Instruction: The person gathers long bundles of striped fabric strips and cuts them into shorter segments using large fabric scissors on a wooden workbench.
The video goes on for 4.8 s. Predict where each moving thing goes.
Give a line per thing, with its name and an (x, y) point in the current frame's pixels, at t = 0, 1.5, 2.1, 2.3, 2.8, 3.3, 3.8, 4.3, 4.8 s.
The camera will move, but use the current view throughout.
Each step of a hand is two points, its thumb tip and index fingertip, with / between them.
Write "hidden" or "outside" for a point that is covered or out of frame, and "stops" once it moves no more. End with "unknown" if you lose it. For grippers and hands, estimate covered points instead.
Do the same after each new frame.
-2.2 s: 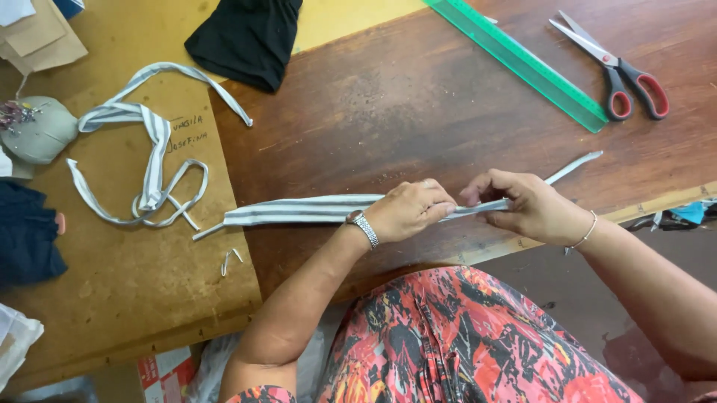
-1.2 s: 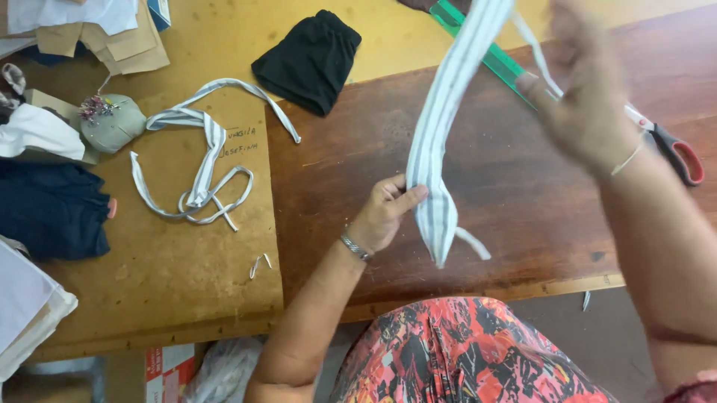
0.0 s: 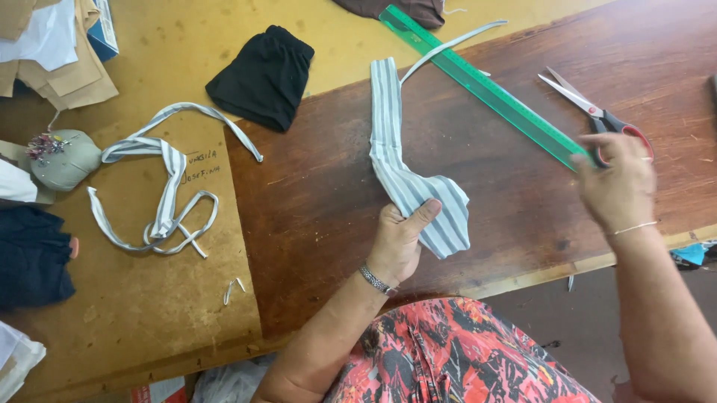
grey and white striped fabric piece: (406, 185) (406, 178) (400, 184) (403, 188) (407, 190) (408, 195) (411, 195) (409, 197) (415, 201)
scissors with black and red handles: (596, 113) (492, 284) (494, 277) (490, 272) (491, 283) (492, 286) (495, 290) (494, 295) (486, 279)
left hand: (438, 207)/(438, 202) (448, 206)/(445, 183) (442, 216)/(443, 187) (447, 220)/(456, 210) (449, 224)/(460, 209) (450, 227)/(455, 226) (447, 230)/(438, 240) (447, 233)/(446, 236) (457, 244)/(475, 219)
right hand: (570, 161)/(579, 143) (486, 326)/(488, 297) (490, 322)/(484, 293) (484, 317)/(493, 296) (492, 329)/(497, 312) (486, 329)/(494, 315) (494, 336)/(498, 319) (496, 341)/(494, 319) (483, 325)/(491, 312)

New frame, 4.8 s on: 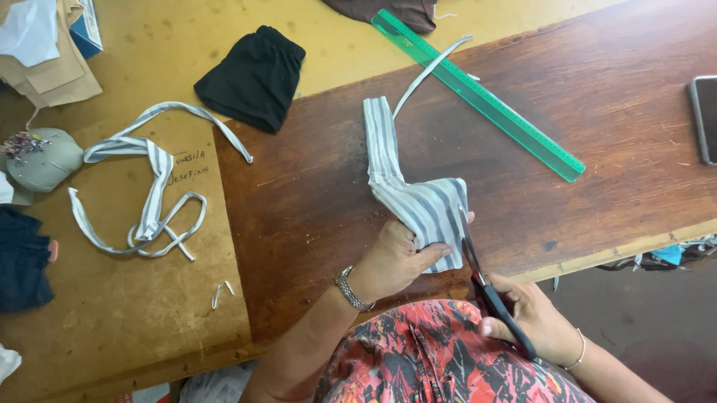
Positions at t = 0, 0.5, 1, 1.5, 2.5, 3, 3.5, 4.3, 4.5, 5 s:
grey and white striped fabric piece: (409, 201) (410, 201) (413, 203) (414, 206) (409, 199) (412, 194) (408, 191) (419, 193) (409, 191) (405, 185)
scissors with black and red handles: (478, 279) (475, 281) (477, 280) (475, 278) (472, 276) (474, 275) (475, 272) (501, 226) (497, 231) (485, 260)
left hand: (450, 244)/(468, 219) (448, 243)/(459, 234) (449, 249)/(434, 251) (452, 258)/(437, 258) (434, 219)/(423, 234) (440, 225)/(425, 241) (435, 215)/(440, 205) (437, 203)/(438, 178) (402, 173)/(406, 161) (408, 182)/(411, 186)
right hand: (476, 325)/(483, 312) (466, 324)/(473, 308) (472, 324)/(496, 314) (473, 327)/(470, 307) (468, 321)/(478, 303) (467, 319)/(472, 299) (463, 313)/(474, 298) (457, 255)/(474, 227) (462, 258)/(477, 234) (475, 303)/(483, 261)

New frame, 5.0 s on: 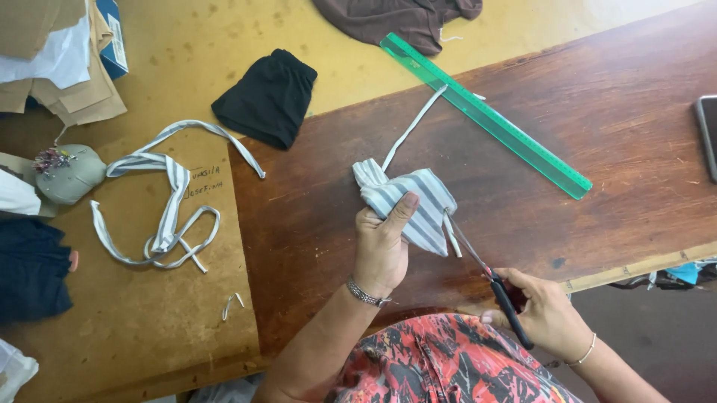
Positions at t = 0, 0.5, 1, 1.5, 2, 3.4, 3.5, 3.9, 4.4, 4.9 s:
grey and white striped fabric piece: (410, 201) (415, 211) (417, 211) (408, 200) (409, 203) (398, 188) (400, 192) (392, 190) (385, 196) (396, 203)
scissors with black and red handles: (491, 275) (484, 274) (477, 276) (475, 278) (477, 272) (472, 278) (470, 278) (471, 279) (460, 269) (463, 267)
left hand: (413, 199)/(416, 202) (423, 212)/(424, 212) (415, 205)/(410, 223) (414, 213)/(401, 186) (422, 227)/(407, 200) (413, 201)/(411, 176) (413, 205)/(413, 170) (409, 207)/(407, 161) (403, 209)/(395, 165) (406, 217)/(406, 216)
right hand: (481, 319)/(489, 276) (479, 317)/(474, 277) (468, 320)/(491, 305) (470, 322)/(469, 292) (470, 317)/(475, 287) (463, 320)/(471, 292) (465, 325)/(468, 293) (470, 324)/(481, 305) (461, 319)/(476, 295) (464, 314)/(481, 296)

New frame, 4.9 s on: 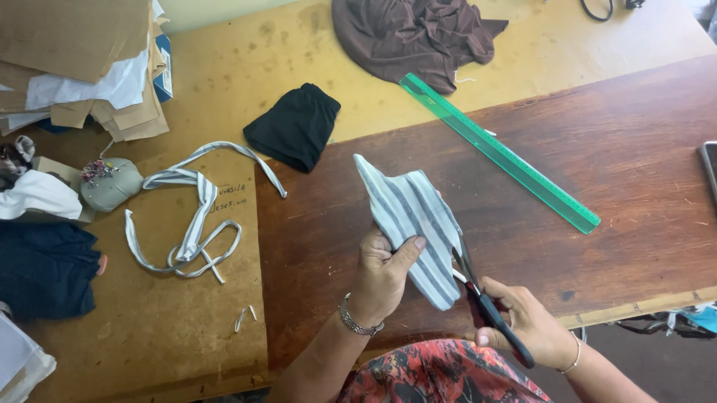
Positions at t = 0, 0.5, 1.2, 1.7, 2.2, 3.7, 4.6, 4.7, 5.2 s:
grey and white striped fabric piece: (412, 224) (412, 223) (419, 231) (412, 227) (399, 213) (388, 205) (396, 210) (396, 208) (400, 213)
scissors with black and red handles: (474, 290) (467, 282) (463, 278) (461, 286) (458, 282) (453, 273) (449, 271) stops
left hand: (422, 237)/(422, 236) (420, 239)/(418, 242) (434, 252)/(429, 260) (407, 217)/(402, 206) (407, 226)/(410, 217) (391, 211)/(378, 191) (387, 223)/(400, 206) (383, 221)/(397, 205) (388, 226)/(405, 208)
right hand: (474, 335)/(490, 320) (460, 325)/(483, 314) (454, 324)/(475, 311) (453, 331)/(466, 313) (452, 329)/(461, 305) (447, 317)/(458, 299) (437, 314)/(456, 302) (437, 315)/(451, 301) (440, 317)/(463, 304)

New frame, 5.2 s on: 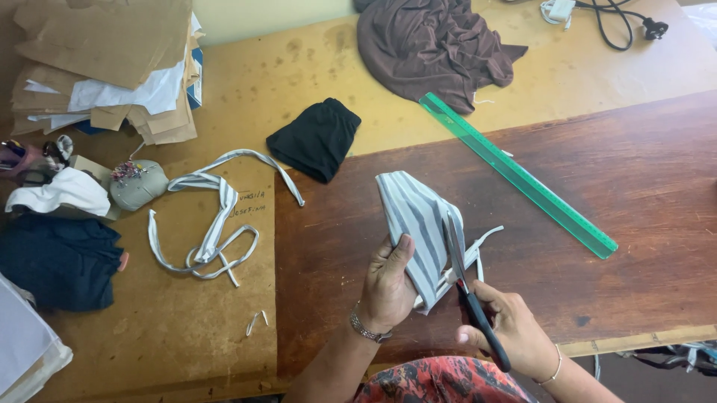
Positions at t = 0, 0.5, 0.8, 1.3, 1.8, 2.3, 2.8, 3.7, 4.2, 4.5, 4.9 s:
grey and white striped fabric piece: (418, 226) (423, 229) (423, 233) (421, 236) (417, 236) (430, 254) (426, 251) (435, 216) (395, 239) (402, 239) (412, 241)
scissors with black and red handles: (462, 287) (462, 290) (456, 288) (456, 290) (454, 288) (458, 280) (487, 230) (534, 37) (463, 211) (458, 222) (458, 215)
left hand: (406, 238)/(423, 222) (404, 241)/(417, 224) (419, 263)/(418, 259) (396, 225)/(419, 224) (397, 224)/(408, 242) (419, 242)/(429, 249) (431, 235)/(451, 230) (429, 305)/(421, 297) (405, 234)/(406, 226) (406, 236)/(404, 225) (415, 250)/(412, 248)
right hand: (453, 332)/(476, 321) (456, 337)/(482, 327) (444, 333)/(468, 318) (444, 334)/(472, 318) (440, 332)/(463, 324) (444, 325)/(474, 319) (436, 269)/(454, 232) (447, 109)/(476, 82) (421, 271)/(425, 234) (425, 282)/(429, 250) (422, 277)/(430, 247)

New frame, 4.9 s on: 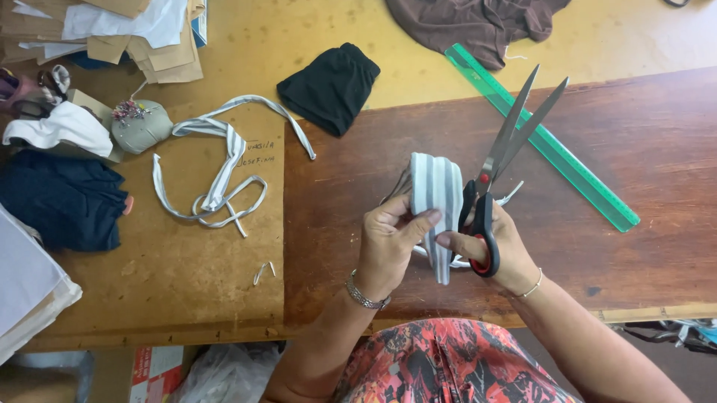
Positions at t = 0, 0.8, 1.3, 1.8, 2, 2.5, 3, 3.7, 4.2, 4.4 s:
grey and white striped fabric piece: (435, 201) (423, 200) (414, 198) (410, 195) (411, 192) (415, 193) (412, 192) (406, 185) stops
scissors with black and red handles: (484, 178) (520, 180) (505, 185) (512, 184) (512, 186) (527, 180) (543, 183) (493, 304) (488, 302) (482, 302)
left hand: (443, 208)/(438, 207) (443, 229)/(409, 165) (432, 209)/(390, 153) (430, 204)/(381, 146) (434, 203)/(388, 146) (424, 203)/(381, 147) (423, 202)/(378, 147) (421, 198)/(384, 150) (421, 201)/(383, 151) (423, 203)/(388, 154)
right hand: (440, 240)/(450, 210) (463, 236)/(477, 193) (460, 245)/(469, 202) (462, 249)/(471, 206) (463, 249)/(470, 206) (477, 238)/(482, 200) (504, 241)/(493, 204) (495, 353)/(484, 317) (488, 350)/(479, 325) (485, 350)/(475, 322)

